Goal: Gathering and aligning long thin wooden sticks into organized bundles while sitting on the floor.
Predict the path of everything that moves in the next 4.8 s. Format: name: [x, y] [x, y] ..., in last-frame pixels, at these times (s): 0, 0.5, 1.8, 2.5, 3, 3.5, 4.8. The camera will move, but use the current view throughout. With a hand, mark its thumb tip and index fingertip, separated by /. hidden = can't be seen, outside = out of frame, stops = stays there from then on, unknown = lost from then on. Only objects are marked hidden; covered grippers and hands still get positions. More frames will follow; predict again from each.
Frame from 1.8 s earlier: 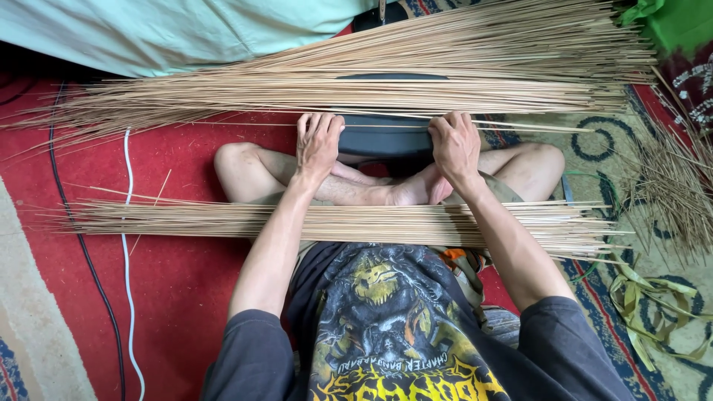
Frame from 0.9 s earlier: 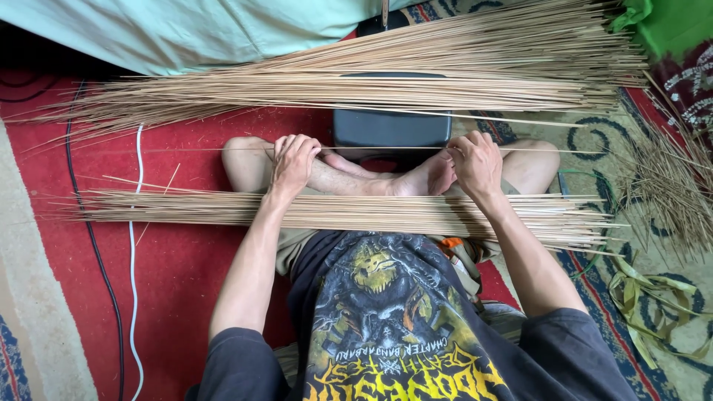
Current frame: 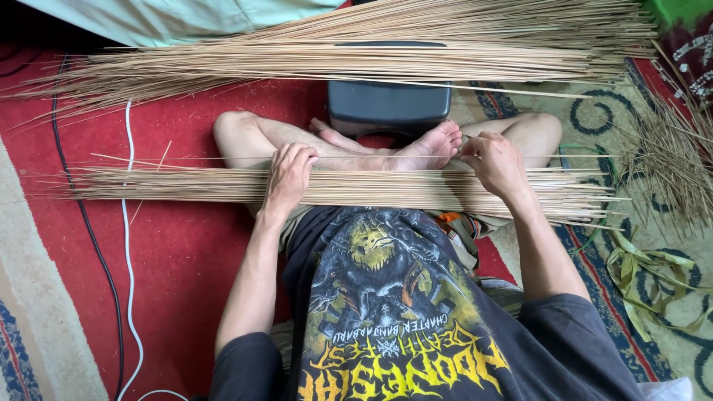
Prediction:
thin wooden stick: [354, 79] [354, 79] [354, 79] [354, 75] [358, 73] [355, 76] [342, 150]
left hand: [317, 157]/[318, 154] [317, 173]/[318, 171] [330, 147]/[330, 137] [341, 87]/[340, 74] [344, 79]/[343, 69] [344, 76]/[340, 75] [330, 150]/[333, 146]
right hand: [464, 161]/[467, 157] [465, 180]/[468, 177] [428, 141]/[431, 133] [421, 85]/[424, 76] [418, 73]/[422, 73] [418, 70]/[422, 72] [435, 151]/[442, 149]

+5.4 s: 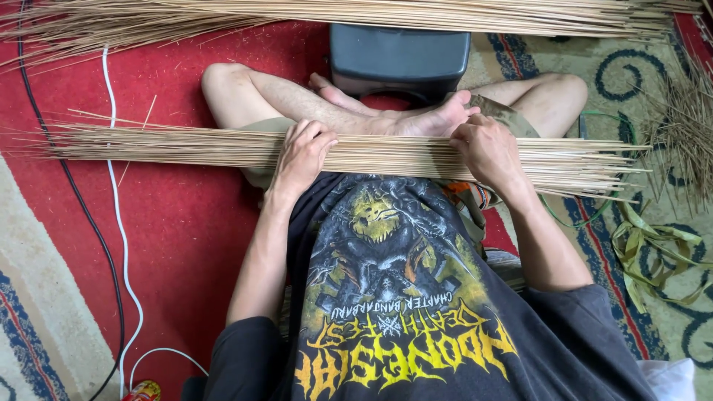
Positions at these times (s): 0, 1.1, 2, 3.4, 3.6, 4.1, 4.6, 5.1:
thin wooden stick: hidden hidden hidden hidden [375, 9] [363, 32] [359, 74] hidden
left hand: [338, 139]/[336, 140] [331, 145]/[330, 139] [341, 52]/[341, 48] [356, 10]/[357, 9] [356, 10]/[356, 8] [338, 31]/[335, 26] [314, 73]/[313, 67] [307, 125]/[307, 122]
right hand: [454, 143]/[457, 142] [448, 151]/[450, 145] [447, 45]/[452, 37] [444, 5]/[447, 10] [443, 5]/[447, 11] [446, 32]/[452, 36] [462, 80]/[469, 80] [460, 129]/[463, 128]

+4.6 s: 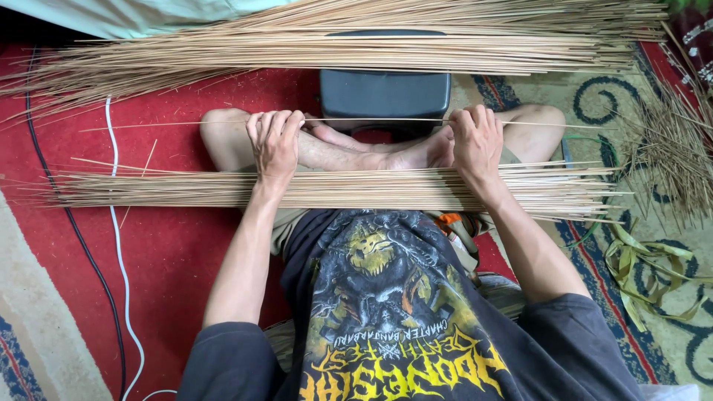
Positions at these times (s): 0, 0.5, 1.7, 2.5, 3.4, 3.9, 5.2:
left hand: [305, 120]/[303, 115] [300, 169]/[300, 166] [308, 187]/[303, 183] [380, 87]/[375, 48] [412, 46]/[402, 18] [410, 46]/[406, 16] [410, 53]/[401, 21]
right hand: [447, 119]/[454, 120] [448, 165]/[451, 163] [439, 178]/[443, 172] [452, 72]/[457, 74] [463, 68]/[465, 70] [460, 64]/[458, 76] [422, 51]/[429, 49]

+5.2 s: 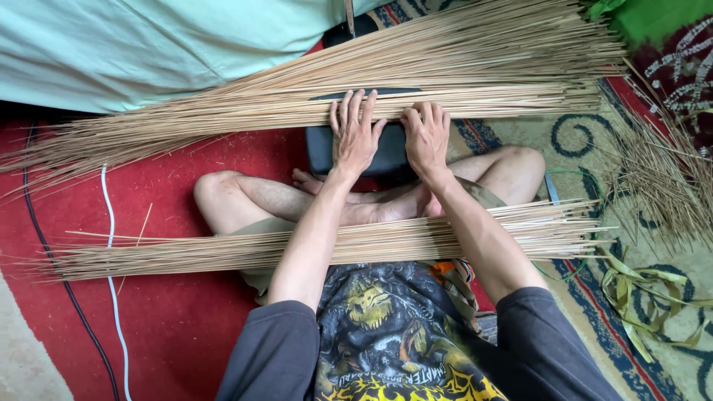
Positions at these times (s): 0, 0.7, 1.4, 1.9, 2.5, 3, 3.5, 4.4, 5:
thin wooden stick: hidden [334, 169] [333, 232] hidden hidden hidden hidden hidden hidden
left hand: [387, 118]/[375, 91] [277, 182]/[274, 179] [289, 240]/[291, 238] [314, 255]/[300, 238] [322, 264]/[310, 243] [312, 267]/[304, 256] [314, 259]/[306, 253] [328, 178]/[321, 165] [365, 109]/[343, 76]
right hand: [398, 118]/[405, 116] [453, 159]/[455, 157] [443, 225]/[444, 220] [419, 240]/[425, 233] [404, 263]/[401, 234] [410, 257]/[405, 243] [414, 248]/[408, 239] [384, 187]/[387, 174] [370, 108]/[381, 70]

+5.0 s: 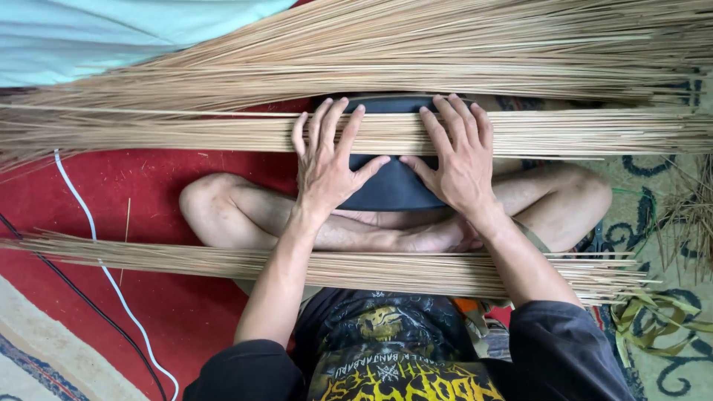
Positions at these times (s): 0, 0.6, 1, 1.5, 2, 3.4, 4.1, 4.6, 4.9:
bundle of thin wooden sticks: [359, 133] [368, 140] [373, 139] [370, 142] [374, 149] [388, 146] [392, 137] [389, 141] [388, 144]
left hand: [391, 155]/[364, 108] [356, 134]/[355, 118] [361, 131]/[358, 121] [376, 138]/[370, 130] [378, 144]/[368, 143] [417, 129]/[413, 121] [393, 95]/[394, 96] [418, 111]/[409, 116] [411, 106]/[402, 113]
right hand: [398, 156]/[422, 108] [425, 131]/[428, 115] [428, 130]/[432, 122] [433, 128]/[441, 122] [431, 137]/[442, 128] [422, 114]/[427, 128] [450, 95]/[440, 108] [462, 90]/[449, 106] [426, 114]/[429, 102]

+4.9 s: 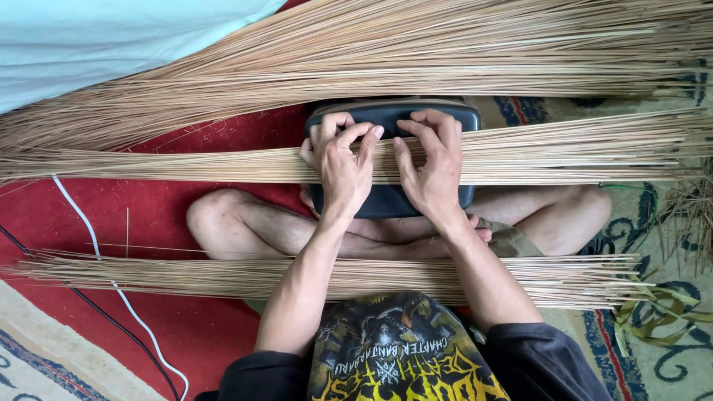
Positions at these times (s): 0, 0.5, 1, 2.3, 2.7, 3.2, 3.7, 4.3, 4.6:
bundle of thin wooden sticks: [365, 163] [364, 165] [364, 161] [344, 166] [340, 176] stops
left hand: [383, 127]/[376, 133] [374, 118]/[371, 124] [395, 136]/[387, 137] [332, 163]/[329, 149] [334, 175]/[335, 162] [335, 176]/[334, 164] [375, 145]/[373, 139] [369, 137]/[369, 133] [359, 135]/[356, 125]
right hand: [396, 137]/[399, 125] [375, 140]/[384, 141] [415, 117]/[408, 134] [418, 158]/[421, 150] [378, 145]/[396, 143] [372, 136]/[381, 141] [374, 131]/[383, 139] [378, 124]/[387, 138] [449, 96]/[451, 98]

